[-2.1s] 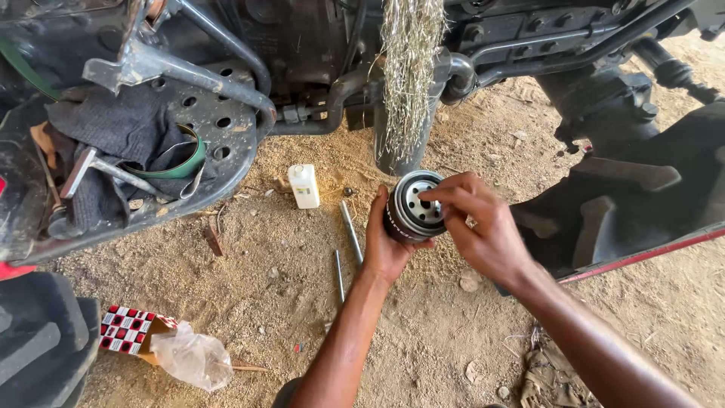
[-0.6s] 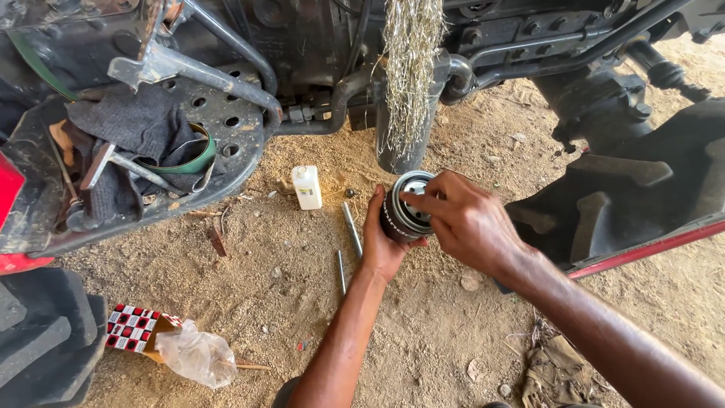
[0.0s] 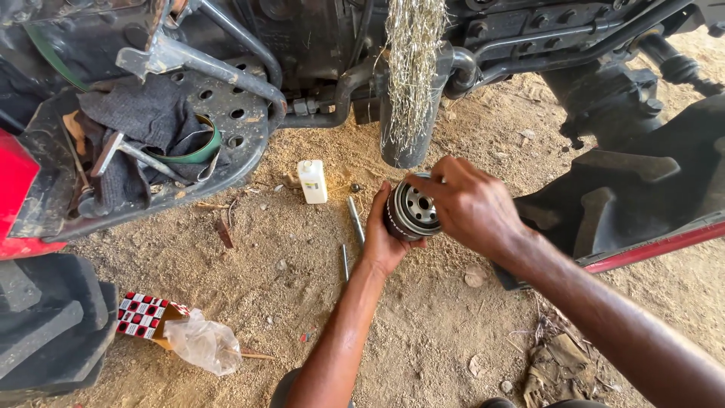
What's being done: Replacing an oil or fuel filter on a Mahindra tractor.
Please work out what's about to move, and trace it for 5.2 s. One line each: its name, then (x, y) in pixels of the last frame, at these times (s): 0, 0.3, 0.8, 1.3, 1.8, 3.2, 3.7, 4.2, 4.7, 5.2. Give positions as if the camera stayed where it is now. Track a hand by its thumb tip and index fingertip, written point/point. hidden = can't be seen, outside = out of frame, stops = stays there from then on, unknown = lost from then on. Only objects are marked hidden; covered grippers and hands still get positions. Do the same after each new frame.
black spin-on oil filter: (413, 209) (412, 203) (395, 198) (394, 198) (389, 195) (409, 206) (406, 209) (415, 205) (414, 202) (415, 208)
left hand: (383, 187)/(421, 192) (374, 186)/(415, 188) (360, 184)/(401, 185) (367, 182)/(399, 190) (357, 182)/(393, 185) (377, 185)/(419, 187) (375, 190)/(414, 192) (383, 186)/(427, 190) (382, 185)/(422, 192) (387, 186)/(421, 194)
right hand: (430, 191)/(410, 182) (466, 206)/(444, 194) (439, 220)/(404, 217) (414, 211)/(383, 203) (436, 220)/(404, 209) (498, 54)/(488, 15) (484, 46)/(478, 14) (496, 194)/(469, 180) (463, 214)/(431, 212) (437, 203)/(413, 195)

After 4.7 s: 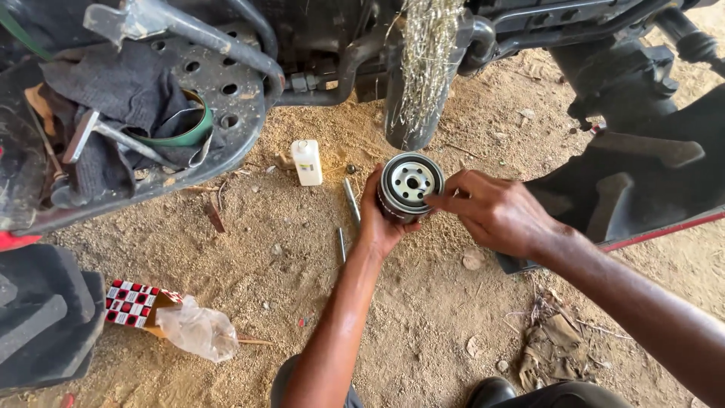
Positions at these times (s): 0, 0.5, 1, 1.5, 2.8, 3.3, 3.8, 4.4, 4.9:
black spin-on oil filter: (410, 187) (411, 193) (408, 188) (405, 185) (395, 183) (403, 191) (385, 185) (304, 198) (297, 197)
left hand: (376, 169)/(418, 176) (381, 170)/(417, 178) (376, 167)/(416, 173) (371, 168)/(407, 173) (365, 167)/(406, 171) (370, 168)/(417, 173) (353, 170)/(389, 170) (259, 190)/(306, 175) (253, 195)/(302, 178)
right hand: (463, 200)/(429, 199) (435, 188)/(409, 180) (446, 172)/(419, 162) (435, 207)/(406, 197) (456, 206)/(418, 204) (459, 177)/(417, 164) (409, 219)/(382, 198) (180, 148)/(172, 123) (210, 125)/(227, 121)

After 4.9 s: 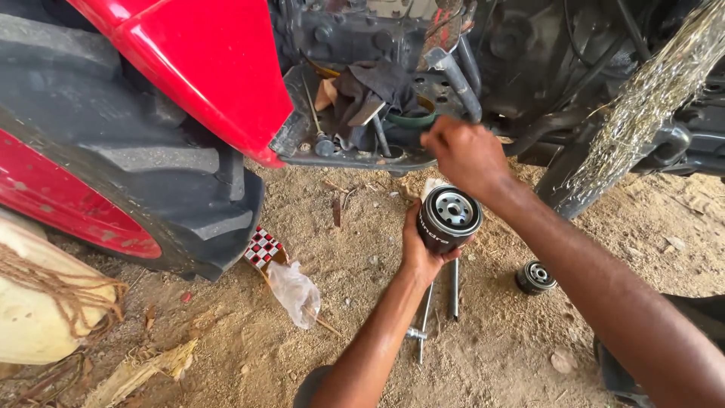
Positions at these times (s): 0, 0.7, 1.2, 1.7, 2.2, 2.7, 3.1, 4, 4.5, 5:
black spin-on oil filter: (449, 219) (453, 215) (458, 216) (453, 215) (460, 221) (502, 242) (502, 272) (499, 246) (505, 248) (509, 249)
dark gray wiping rag: (376, 88) (381, 93) (405, 66) (460, 42) outside (558, 261) (547, 289) (585, 278) (547, 291) (564, 292)
left hand: (416, 202)/(457, 205) (420, 199)/(463, 202) (425, 199)/(469, 202) (424, 198)/(467, 201) (429, 200)/(470, 206) (480, 214)/(499, 200) (491, 220)/(522, 237) (479, 205)/(527, 216) (480, 206)/(522, 217) (484, 209)/(516, 218)
right hand: (428, 139)/(438, 141) (416, 118)/(423, 118) (446, 47)/(447, 43) (632, 8)/outside (715, 224)/(682, 218) (609, 260)/(607, 261) (561, 231)/(561, 225) (605, 216)/(608, 216) (555, 238)/(553, 229) (554, 234)/(559, 229)

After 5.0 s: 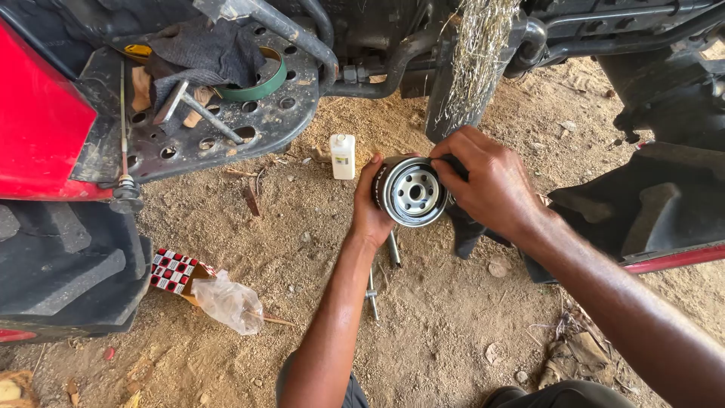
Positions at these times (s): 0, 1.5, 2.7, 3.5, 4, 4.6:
black spin-on oil filter: (410, 190) (377, 173) (423, 193) (446, 214) (478, 201) (535, 141)
dark gray wiping rag: (464, 215) (409, 255) (463, 171) (446, 177) (539, 221) (567, 81)
left hand: (375, 158)/(409, 157) (344, 172)/(351, 146) (391, 164)/(434, 165) (416, 177)/(441, 177) (449, 166)/(487, 172) (498, 121)/(532, 126)
right hand: (436, 165)/(439, 158) (422, 210)/(415, 190) (470, 138)/(467, 129) (447, 173)/(431, 168) (546, 168)/(538, 169) (579, 18)/(586, 1)

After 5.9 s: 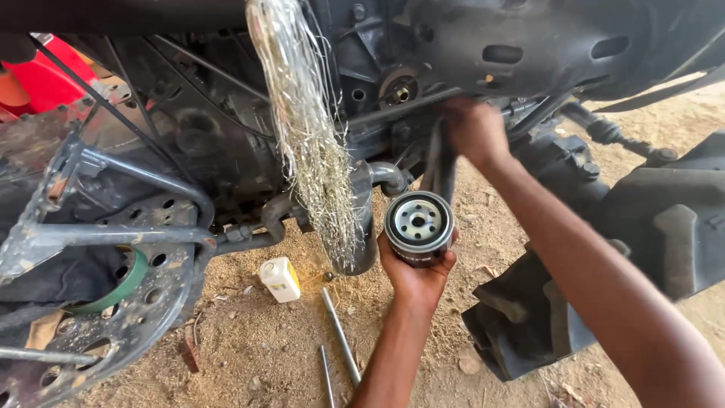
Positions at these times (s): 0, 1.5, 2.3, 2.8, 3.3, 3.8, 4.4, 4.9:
dark gray wiping rag: (442, 153) (420, 103) (407, 102) (433, 156) (426, 139) (430, 155) (382, 106) (416, 148)
right hand: (444, 120)/(438, 108) (422, 117)/(406, 94) (412, 122)/(409, 105) (432, 132)/(420, 120) (436, 122)/(425, 91) (426, 130)/(413, 119) (373, 106)/(370, 89) (405, 119)/(397, 106)

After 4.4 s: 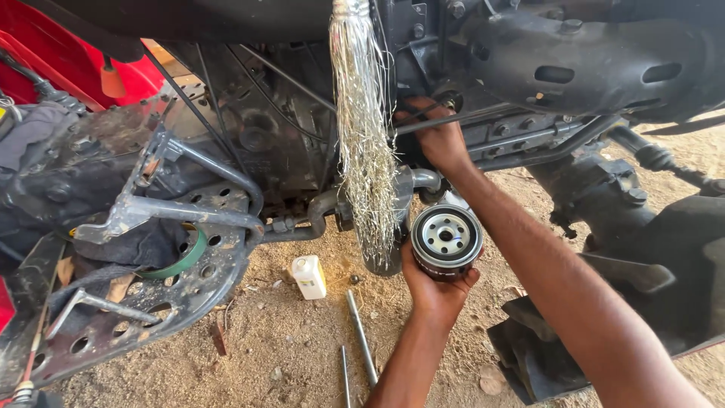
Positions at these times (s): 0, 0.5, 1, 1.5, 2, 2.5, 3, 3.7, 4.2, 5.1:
black spin-on oil filter: (445, 240) (443, 239) (444, 240) (443, 240) (443, 239) (443, 239) (444, 239) (455, 265) (457, 300) (519, 237)
dark gray wiping rag: (417, 119) (448, 160) (415, 133) (454, 128) (449, 159) (467, 169) (452, 125) (443, 166) (133, 242) (133, 242)
left hand: (412, 237)/(453, 225) (413, 238)/(456, 224) (408, 239)/(451, 226) (411, 239)/(453, 224) (410, 238)/(455, 223) (411, 238)/(455, 223) (411, 239)/(453, 225) (413, 261)/(451, 245) (425, 269)/(461, 275) (471, 242)/(492, 222)
right hand: (408, 118)/(406, 102) (439, 132)/(432, 120) (411, 125)/(413, 111) (457, 111)/(454, 97) (457, 150)/(445, 131) (478, 146)/(469, 131) (459, 144)/(454, 126) (420, 167)/(418, 151) (31, 157)/(25, 121) (511, 279)/(532, 218)

